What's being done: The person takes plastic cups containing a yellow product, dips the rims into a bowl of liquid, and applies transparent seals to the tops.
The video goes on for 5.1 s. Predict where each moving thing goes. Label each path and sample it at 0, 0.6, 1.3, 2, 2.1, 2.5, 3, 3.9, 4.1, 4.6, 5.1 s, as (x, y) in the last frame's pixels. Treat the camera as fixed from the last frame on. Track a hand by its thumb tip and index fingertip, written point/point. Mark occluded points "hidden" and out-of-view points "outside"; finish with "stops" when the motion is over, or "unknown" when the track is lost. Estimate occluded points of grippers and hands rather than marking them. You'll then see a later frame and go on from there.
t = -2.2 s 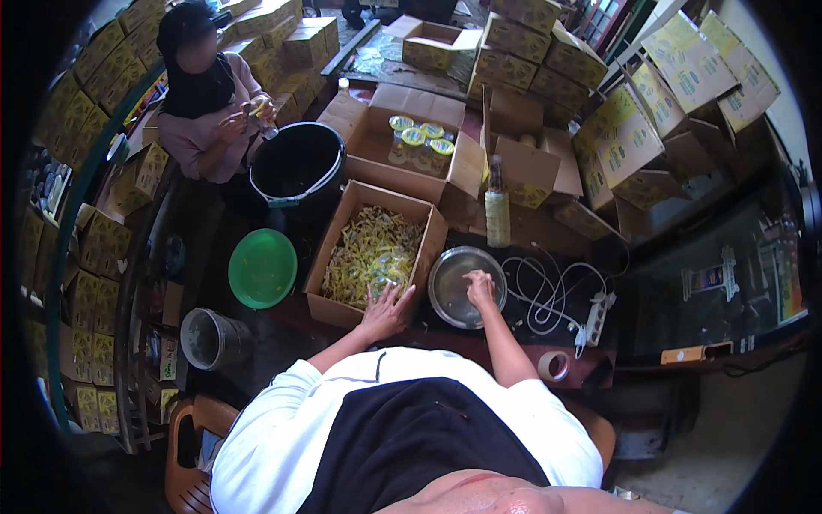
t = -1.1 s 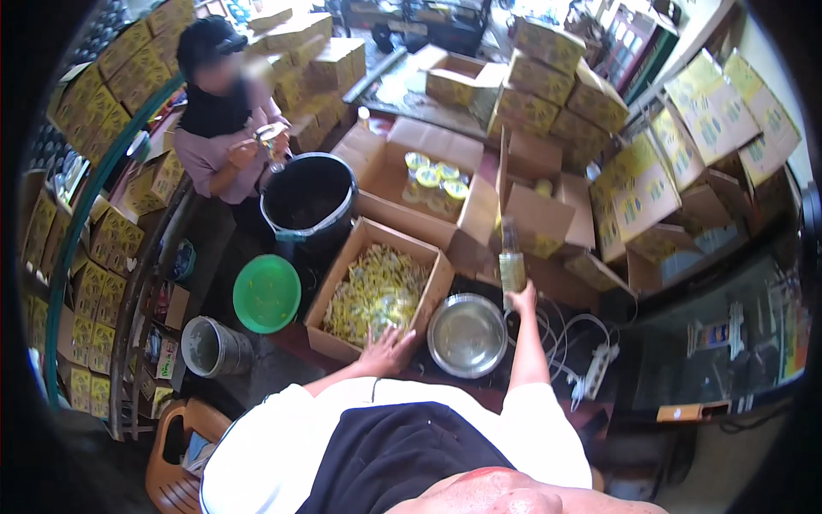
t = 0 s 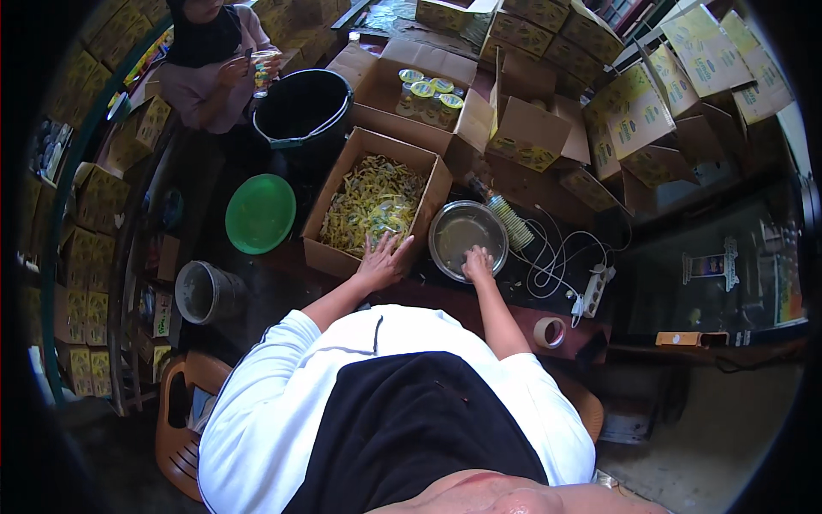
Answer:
small knife: hidden hidden (478, 261) (489, 300) (489, 288) stops
right hand: (464, 266)/(464, 256) (452, 267)/(461, 268) (475, 251)/(477, 246) (491, 291)/(495, 287) (490, 288)/(495, 285) (515, 249)/(528, 242) (506, 258)/(514, 252) (503, 294)/(510, 289) (514, 279)/(519, 273) (459, 268)/(464, 254) (459, 268)/(465, 259)

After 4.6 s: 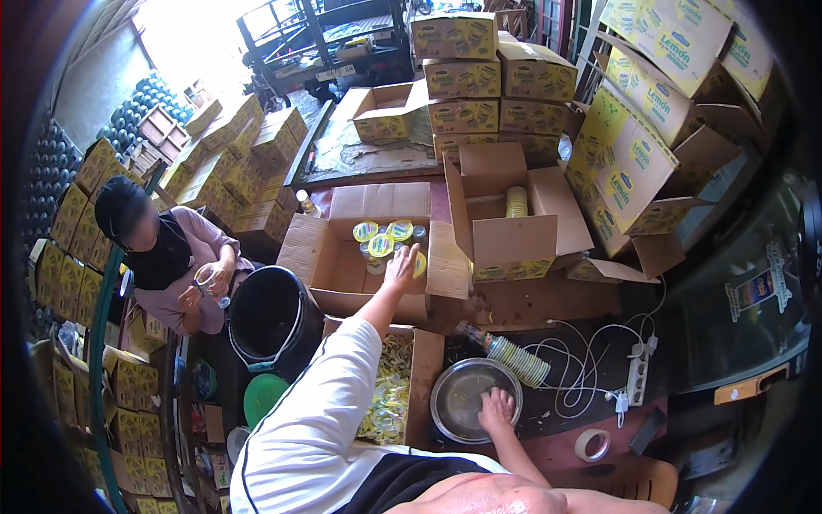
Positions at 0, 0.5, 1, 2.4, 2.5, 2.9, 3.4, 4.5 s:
clear plastic cup with yellow lid: (416, 265) (390, 301) (354, 413) (439, 422) (447, 418) (457, 418) (458, 412) (463, 404)
small knife: (512, 434) (512, 434) (512, 434) (503, 428) (492, 435) (467, 439) (476, 433) (475, 430)
left hand: (417, 278)/(415, 247) (397, 306)/(377, 276) (365, 410)/(337, 374) (451, 427)/(445, 398) (456, 426)/(454, 395) (464, 425)/(462, 393) (466, 420)/(460, 387) (473, 412)/(459, 379)
right hand: (481, 412)/(484, 396) (483, 411)/(486, 400) (528, 413)/(527, 408) (513, 419)/(509, 413) (503, 426)/(498, 419) (492, 430)/(484, 421) (505, 421)/(498, 413) (502, 420)/(500, 414)

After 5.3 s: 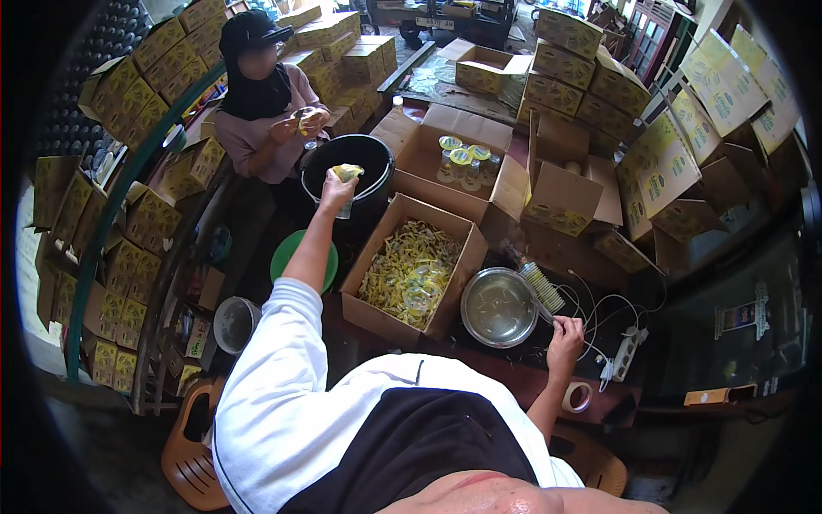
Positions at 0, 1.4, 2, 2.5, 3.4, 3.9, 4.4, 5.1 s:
clear plastic cup with yellow lid: (344, 181) (337, 185) (334, 189) (336, 188) (330, 184) (406, 220) (449, 271) (448, 276)
small knife: (545, 314) (540, 322) (538, 323) (538, 325) (539, 326) (525, 306) (490, 282) (469, 291)
left hand: (358, 180)/(339, 174) (336, 185)/(333, 177) (334, 189)/(329, 175) (337, 196)/(332, 182) (336, 189)/(326, 177) (401, 231)/(407, 214) (451, 293)/(453, 265) (445, 294)/(446, 267)
right hand: (558, 323)/(558, 320) (550, 331)/(550, 328) (548, 333)/(548, 330) (547, 334)/(547, 330) (547, 332)/(547, 328) (527, 317)/(527, 309) (501, 299)/(501, 292) (487, 308)/(484, 294)

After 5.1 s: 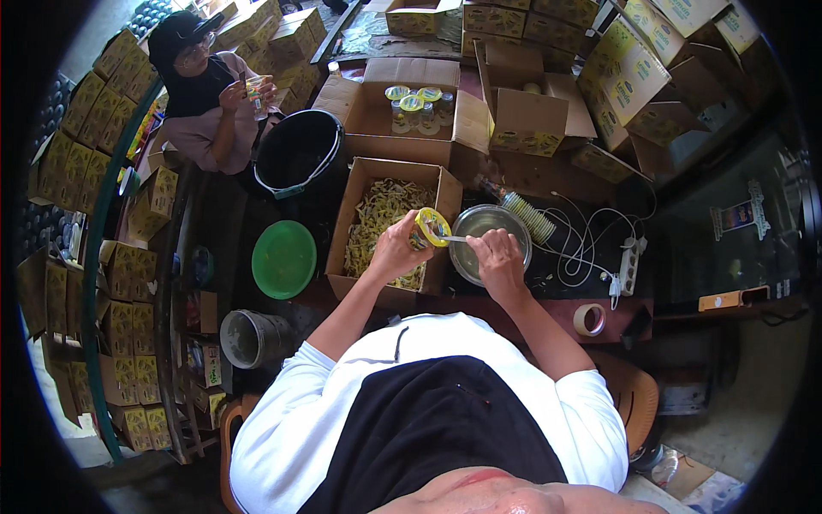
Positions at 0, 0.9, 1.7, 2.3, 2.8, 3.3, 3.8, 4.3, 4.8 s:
clear plastic cup with yellow lid: (429, 229) (425, 239) (426, 239) (420, 238) (415, 253) (408, 254) (405, 244) (406, 242) (405, 250)
small knife: (453, 239) (452, 246) (446, 249) (442, 249) (437, 252) (434, 248) (431, 247) (435, 246) (428, 251)
left hand: (430, 248)/(424, 220) (436, 260)/(429, 236) (433, 258)/(428, 236) (424, 254)/(423, 236) (424, 264)/(424, 256) (418, 263)/(421, 248) (417, 258)/(415, 235) (414, 257)/(406, 233) (416, 261)/(409, 240)
right hand: (477, 252)/(470, 238) (467, 254)/(467, 248) (458, 257)/(458, 252) (457, 258)/(456, 255) (448, 262)/(448, 259) (446, 256)/(445, 255) (447, 254)/(445, 250) (444, 248)/(446, 249) (442, 255)/(440, 255)

